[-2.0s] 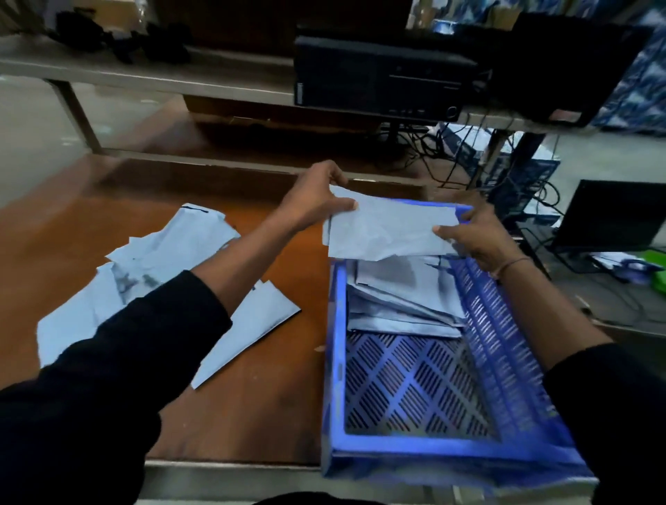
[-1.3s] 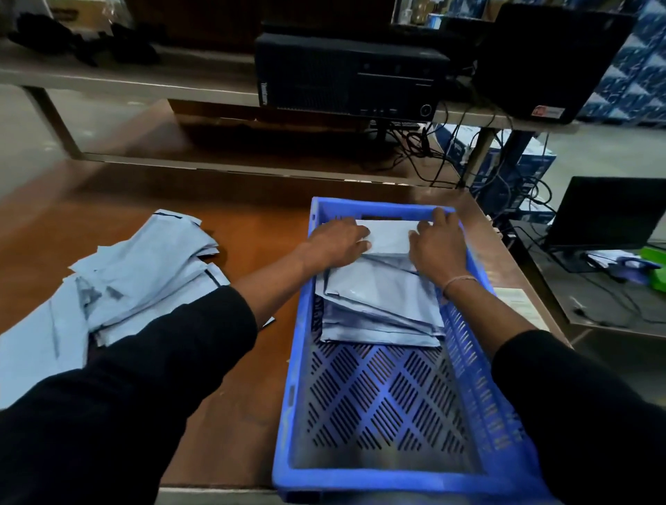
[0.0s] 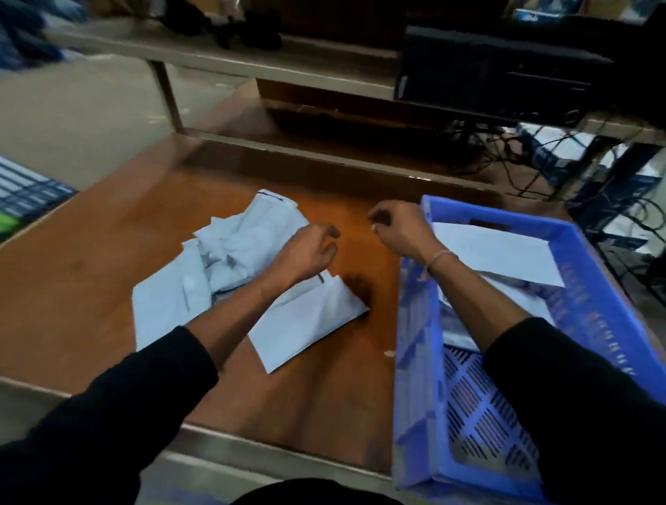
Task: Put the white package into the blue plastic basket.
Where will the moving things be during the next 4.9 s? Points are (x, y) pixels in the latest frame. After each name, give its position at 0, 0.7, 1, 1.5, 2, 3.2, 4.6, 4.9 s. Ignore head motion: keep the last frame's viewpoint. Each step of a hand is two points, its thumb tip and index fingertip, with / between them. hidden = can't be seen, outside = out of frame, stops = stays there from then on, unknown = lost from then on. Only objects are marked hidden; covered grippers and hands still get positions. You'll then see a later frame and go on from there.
white package: (309, 321) (312, 326) (303, 291) (241, 245) (228, 237) (319, 249) (497, 378) (504, 377)
small white package: hidden hidden hidden (283, 234) (297, 244) hidden hidden hidden
left hand: (334, 243)/(338, 233) (293, 295)/(287, 278) (309, 281)/(304, 274) (228, 232)/(221, 222) (214, 227)/(212, 219) (319, 255)/(335, 214) (474, 363)/(458, 340) (477, 400)/(455, 366)
right hand: (375, 227)/(370, 218) (330, 300)/(344, 292) (313, 256)/(338, 251) (281, 225)/(292, 231) (308, 231)/(308, 223) (351, 211)/(370, 181) (535, 375)/(564, 374) (528, 380)/(542, 362)

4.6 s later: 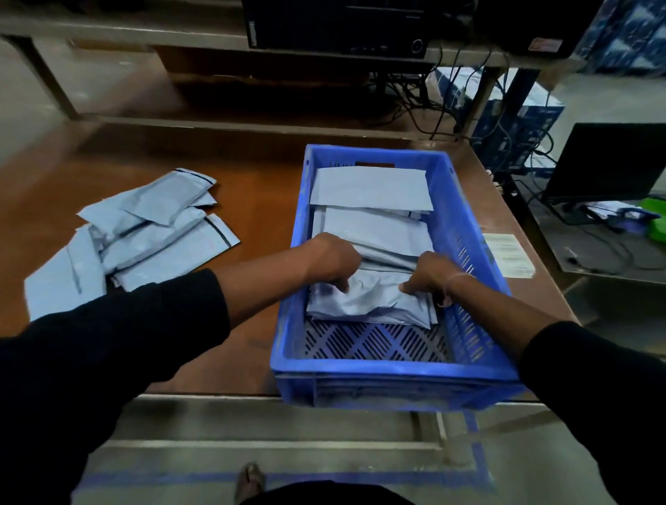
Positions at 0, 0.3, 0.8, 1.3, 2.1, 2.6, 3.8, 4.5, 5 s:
white package with black stripe: (170, 196) (170, 196) (170, 196) (170, 196) (177, 193) (161, 190) (117, 205) (175, 211) (232, 187)
narrow white package: (151, 241) (151, 241) (151, 241) (151, 241) (151, 241) (151, 241) (197, 226) hidden hidden
left hand: (348, 288)/(336, 271) (352, 318)/(338, 295) (359, 315)/(348, 290) (254, 206)/(259, 205) (116, 210)/(123, 211) (106, 184)/(107, 178) (91, 178)/(93, 173) (169, 203)/(176, 182) (230, 186)/(237, 168)
right hand: (402, 288)/(424, 283) (397, 294)/(410, 277) (400, 318)/(401, 286) (280, 192)/(299, 197) (177, 199)/(179, 198) (180, 198)/(178, 191) (214, 188)/(223, 185) (208, 170)/(215, 162) (257, 150)/(284, 135)

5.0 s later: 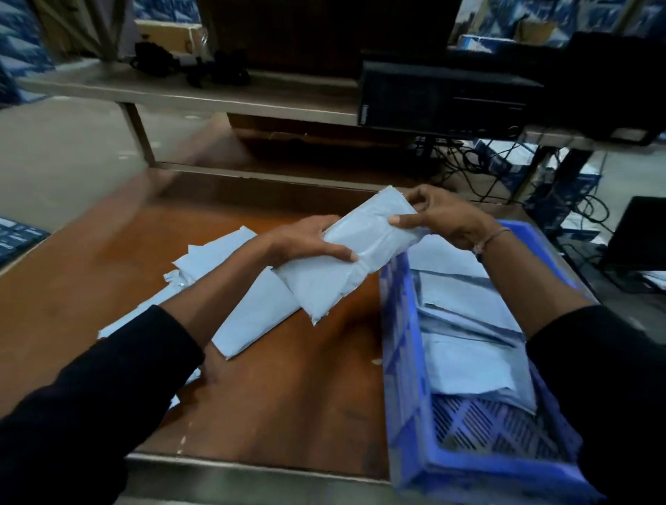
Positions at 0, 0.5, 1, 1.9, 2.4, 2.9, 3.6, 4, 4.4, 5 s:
white package with black stripe: (349, 253) (493, 297) (477, 346) (464, 349) stops
white package with black stripe: (258, 310) (258, 310) (258, 310) (258, 310) (258, 310) (253, 307) (235, 277) (197, 272) (218, 265) (290, 241)
plain white package: hidden hidden hidden hidden hidden hidden (275, 280) (247, 291) (296, 303) (301, 281)
left hand: (357, 255)/(354, 235) (483, 291)/(449, 270) (454, 336)/(443, 306) (470, 333)/(470, 304) (297, 283)/(293, 279) (232, 302)/(231, 295) (237, 265)/(228, 252) (197, 260)/(188, 252) (217, 253)/(214, 247) (296, 249)/(303, 254)
right hand: (388, 223)/(398, 207) (542, 289)/(551, 277) (533, 338)/(531, 337) (499, 327)/(501, 307) (335, 273)/(342, 272) (272, 298)/(304, 267) (283, 250)/(289, 245) (247, 286)/(278, 269) (309, 268)/(314, 263) (333, 248)/(335, 235)

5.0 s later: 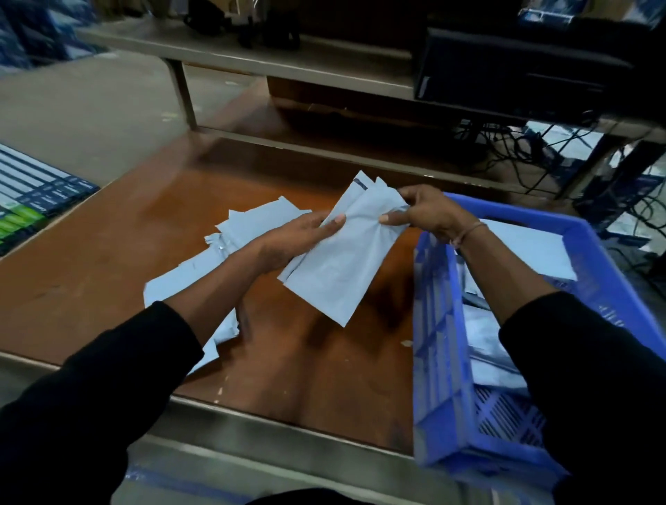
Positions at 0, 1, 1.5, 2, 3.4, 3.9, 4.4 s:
plain white package: (346, 255) (540, 313) (546, 326) (539, 329) stops
padded white package: (260, 221) (260, 221) (260, 221) (260, 221) (264, 228) (227, 224) (220, 229)
thin white package: (309, 223) (309, 223) (309, 223) (309, 223) (309, 223) (274, 226) (275, 208)
left hand: (344, 222)/(349, 228) (505, 294)/(495, 261) (520, 341)/(512, 304) (502, 301)/(500, 277) (218, 213)/(218, 217) (214, 209)/(210, 209) (200, 210)/(201, 216)
right hand: (380, 225)/(381, 213) (579, 312)/(607, 278) (553, 322)/(561, 309) (528, 296)/(533, 281) (270, 234)/(272, 231) (280, 243)/(284, 217) (296, 202)/(290, 197)

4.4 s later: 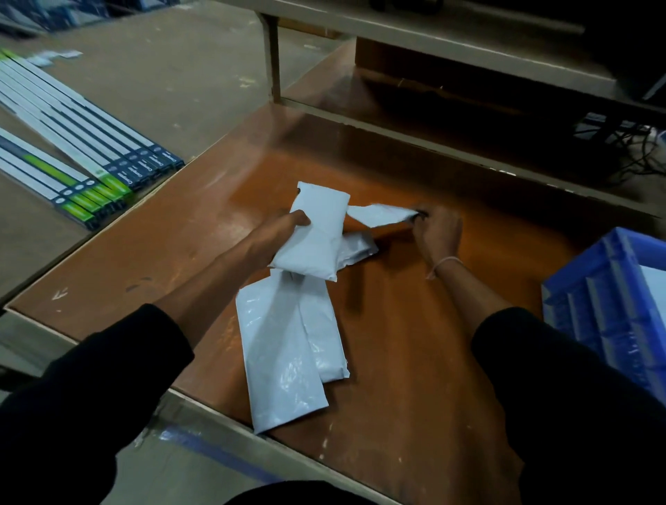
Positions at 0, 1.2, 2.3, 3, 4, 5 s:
padded white package: (314, 231) (459, 270) outside outside stops
glossy white package: (279, 354) (279, 354) (279, 354) (279, 354) (279, 354) (311, 292)
long white package: (325, 329) (325, 329) (325, 329) (325, 329) (325, 329) (359, 257)
left hand: (308, 216)/(306, 220) (469, 281)/(490, 241) outside outside (343, 270)/(341, 258) (305, 255)/(302, 259)
right hand: (420, 217)/(410, 208) (525, 260)/(532, 212) outside outside (381, 309)/(389, 307) (333, 282)/(334, 269)

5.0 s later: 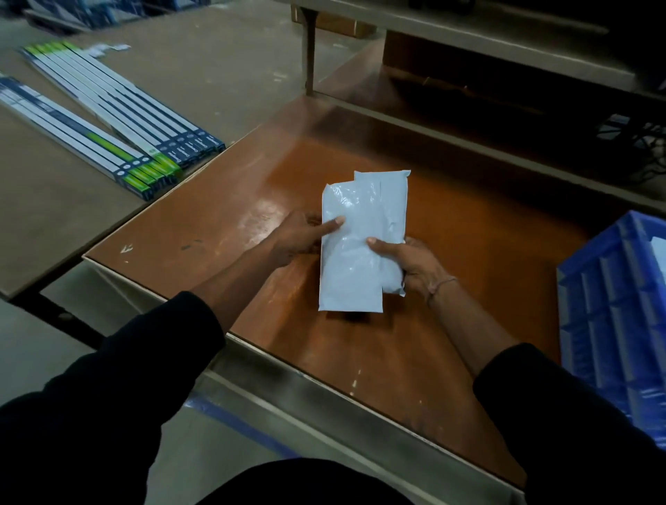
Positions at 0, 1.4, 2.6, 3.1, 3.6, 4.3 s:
small crumpled white package: hidden (354, 229) (422, 240) outside outside outside
glossy white package: (351, 248) (299, 233) (403, 250) (658, 295) outside outside
long white package: (391, 224) (270, 240) (370, 245) (556, 252) (638, 291) outside
left hand: (344, 220)/(340, 225) (299, 217)/(284, 207) (408, 230)/(399, 218) (615, 245)/(576, 215) outside/(645, 253) outside
right hand: (369, 243)/(368, 235) (369, 238)/(362, 205) (431, 233)/(445, 223) (664, 263)/outside outside outside

